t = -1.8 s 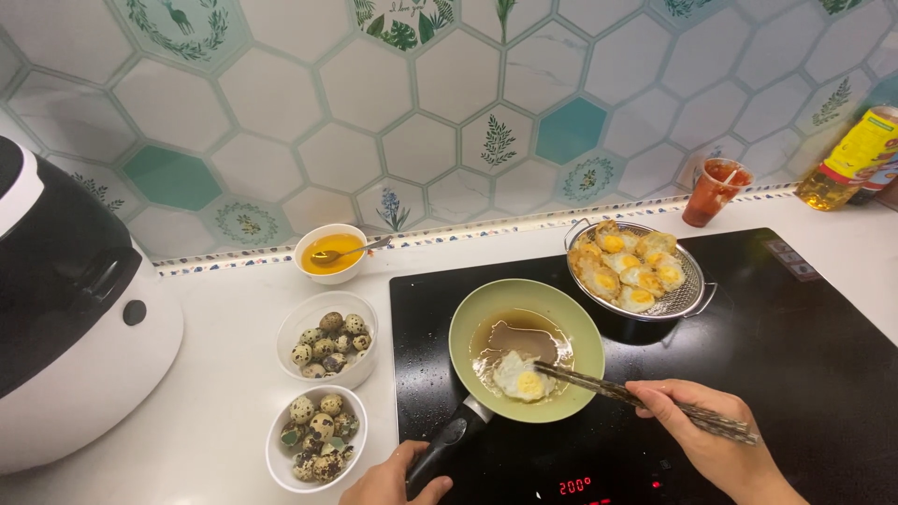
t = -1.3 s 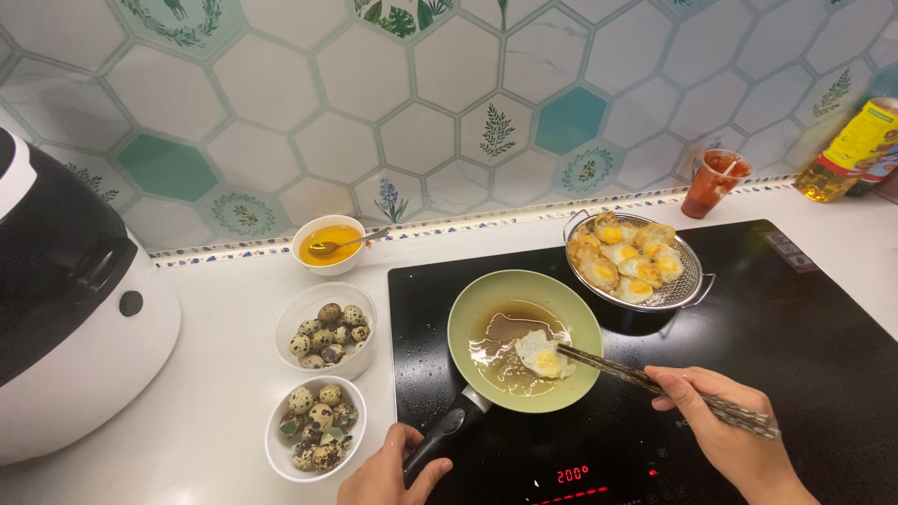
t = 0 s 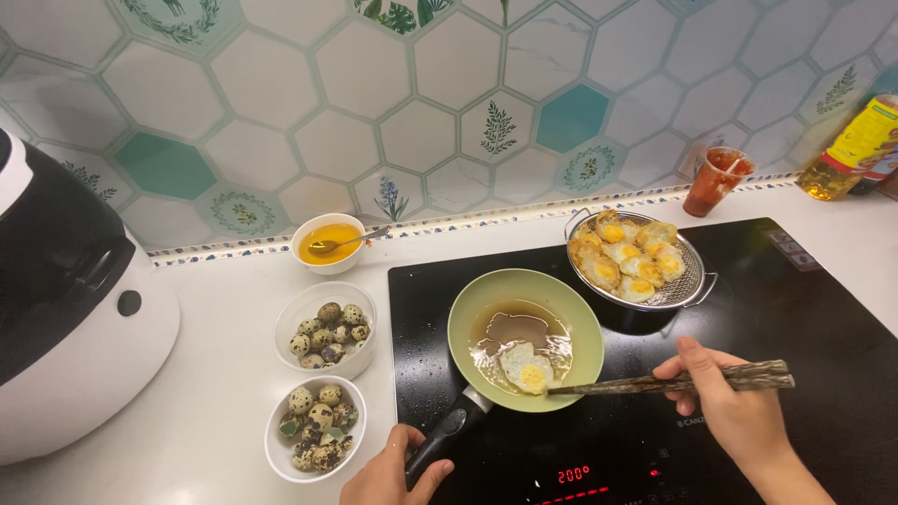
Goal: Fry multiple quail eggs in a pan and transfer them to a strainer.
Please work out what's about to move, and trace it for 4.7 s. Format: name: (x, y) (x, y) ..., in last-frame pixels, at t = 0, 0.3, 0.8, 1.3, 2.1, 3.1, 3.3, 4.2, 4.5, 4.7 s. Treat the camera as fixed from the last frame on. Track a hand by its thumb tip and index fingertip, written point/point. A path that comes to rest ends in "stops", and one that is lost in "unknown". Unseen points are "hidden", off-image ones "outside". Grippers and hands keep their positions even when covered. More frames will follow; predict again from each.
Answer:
pair of dark patterned chopsticks: (671, 383) (695, 370) (689, 379) (703, 389) (686, 399) (617, 406) (610, 413) (609, 407) (622, 420) (611, 416)
fried quail egg: (526, 369) (530, 356) (531, 356) (531, 356) (531, 356) (523, 357) (524, 355) (535, 346) (536, 360) (529, 361)
right hand: (690, 343)/(668, 373) (717, 336)/(688, 358) (717, 358)/(686, 363) (735, 361)/(700, 377) (677, 394)/(674, 380) (613, 406)/(599, 390) (606, 414)/(593, 399) (602, 415)/(590, 391) (616, 414)/(603, 405) (603, 420)/(593, 401)

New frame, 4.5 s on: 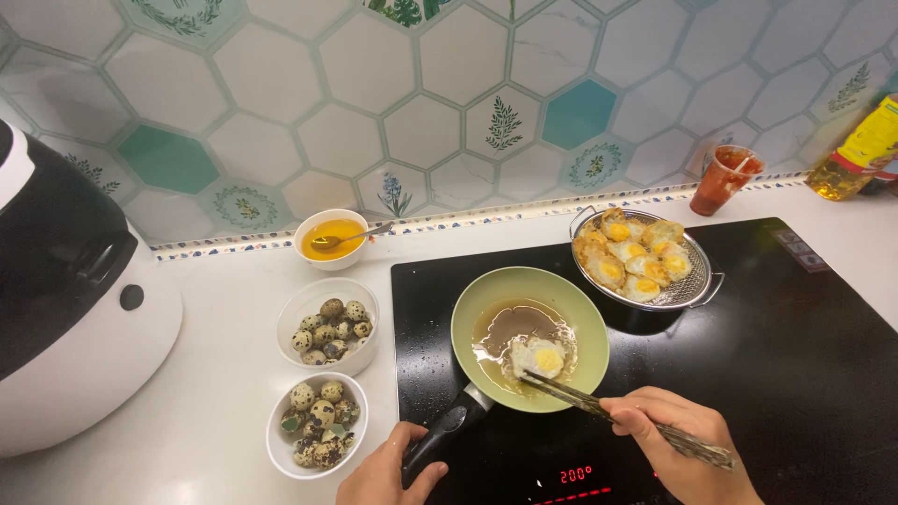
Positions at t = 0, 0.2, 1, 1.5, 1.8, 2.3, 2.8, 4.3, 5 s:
pair of dark patterned chopsticks: (626, 418) (615, 415) (622, 424) (639, 417) (656, 399) (645, 397) (659, 379) (692, 384) (644, 372)
left hand: (441, 470)/(421, 432) (442, 470)/(422, 434) (443, 468)/(422, 434) (442, 468)/(422, 433) (445, 469)/(422, 429) (440, 471)/(419, 409) (439, 475)/(420, 417) (452, 460)/(427, 420) (447, 474)/(414, 418)
right hand: (620, 412)/(606, 403) (606, 419)/(597, 399) (609, 416)/(607, 416) (656, 397)/(625, 406) (679, 378)/(649, 387) (664, 377)/(635, 385) (660, 363)/(645, 369) (708, 363)/(676, 370) (644, 356)/(625, 355)

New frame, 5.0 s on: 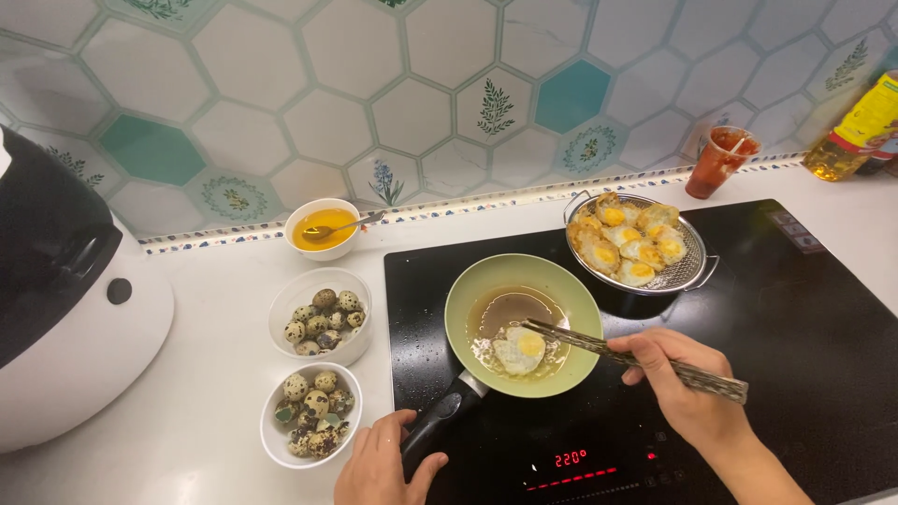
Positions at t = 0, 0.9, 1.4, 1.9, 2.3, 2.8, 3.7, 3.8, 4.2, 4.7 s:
pair of dark patterned chopsticks: (634, 358) (601, 368) (605, 397) (618, 393) (628, 384) (666, 367) (621, 390) (622, 390) (620, 390) (633, 372)
fried quail egg: (521, 348) (527, 339) (523, 341) (526, 344) (521, 348) (543, 336) (521, 353) (521, 353) (521, 355) (499, 356)
right hand: (634, 341)/(615, 341) (598, 359)/(587, 357) (592, 407)/(588, 382) (621, 370)/(600, 377) (643, 360)/(618, 367) (685, 338)/(655, 354) (633, 364)/(610, 376) (633, 363)/(610, 375) (632, 364)/(608, 377) (668, 343)/(628, 358)

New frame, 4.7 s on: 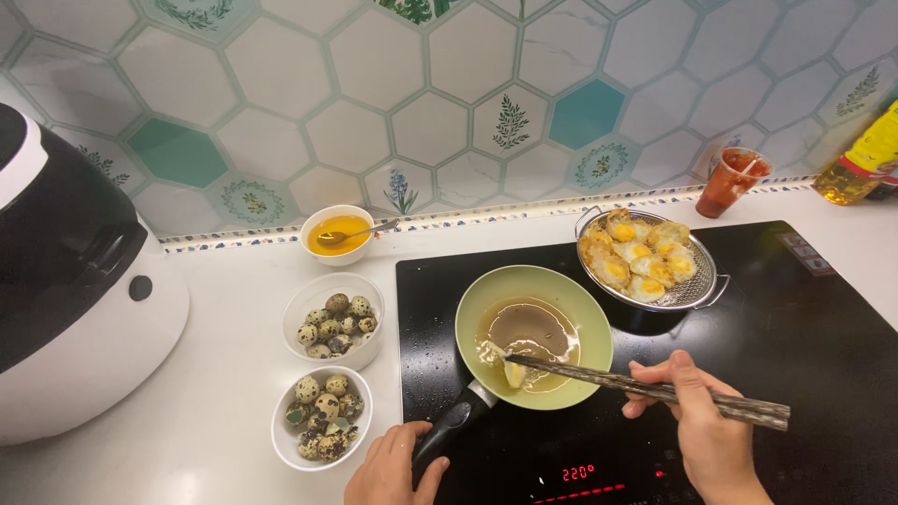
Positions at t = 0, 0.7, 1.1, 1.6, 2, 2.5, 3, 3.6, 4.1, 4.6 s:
pair of dark patterned chopsticks: (645, 387) (694, 386) (696, 384) (689, 374) (676, 394) (695, 377) (679, 383) (649, 389) (650, 391) (690, 390)
fried quail egg: (511, 366) (545, 353) (551, 361) (544, 367) (533, 373) (546, 367) (523, 370) (521, 371) (519, 370) (541, 367)
right hand: (682, 359)/(640, 373) (695, 377)/(685, 373) (684, 377)/(677, 371) (691, 365)/(671, 363) (672, 376)/(656, 381) (701, 359)/(680, 365) (681, 361)/(663, 374) (652, 375)/(636, 377) (659, 372)/(637, 382) (716, 359)/(680, 378)

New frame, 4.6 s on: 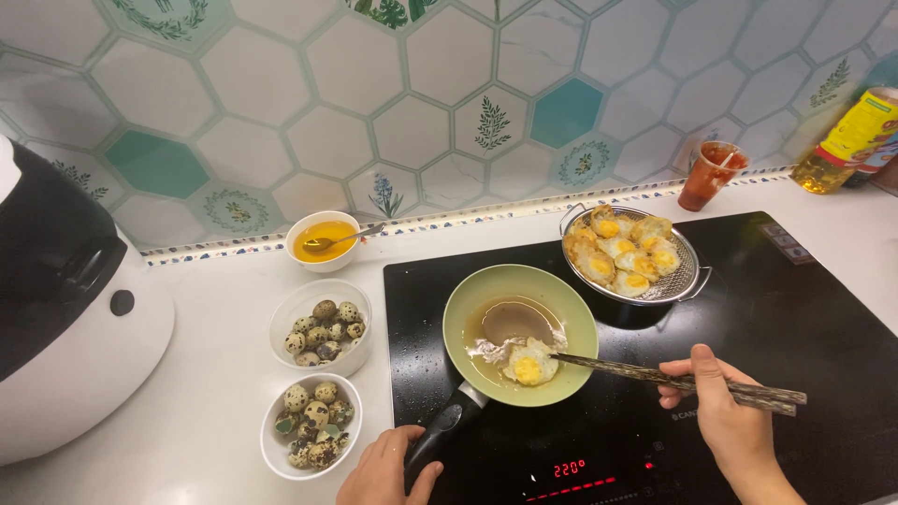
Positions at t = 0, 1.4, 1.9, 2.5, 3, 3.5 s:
pair of dark patterned chopsticks: (676, 380) (687, 374) (599, 431) (619, 414) (661, 391) (676, 386)
fried quail egg: (530, 363) (539, 326) (517, 362) (515, 360) (515, 358) (537, 357)
right hand: (700, 348)/(666, 369) (713, 349)/(673, 365) (589, 421)/(580, 429) (625, 392)/(600, 406) (680, 367)/(650, 380) (687, 366)/(665, 370)

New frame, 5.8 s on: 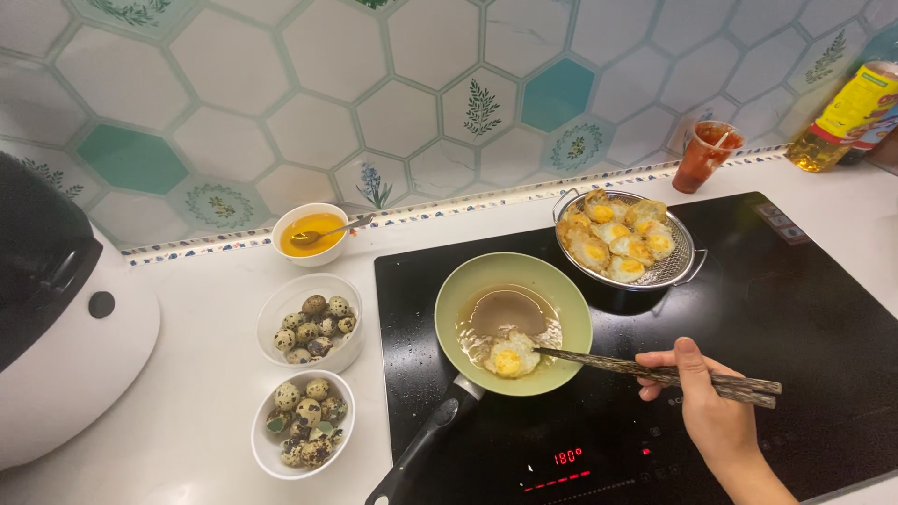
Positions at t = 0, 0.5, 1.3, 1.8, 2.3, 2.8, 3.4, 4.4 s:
pair of dark patterned chopsticks: (655, 372) (651, 370) (661, 371) (666, 371) (673, 367) (694, 356) (617, 421) (683, 352)
fried quail egg: (512, 356) (513, 356) (519, 357) (519, 358) (521, 359) (533, 345) (512, 357) (525, 340)
right hand: (683, 343)/(645, 362) (664, 351)/(641, 359) (682, 344)/(651, 360) (687, 339)/(654, 360) (698, 334)/(664, 355) (726, 323)/(682, 342) (612, 405)/(593, 416) (725, 318)/(675, 347)

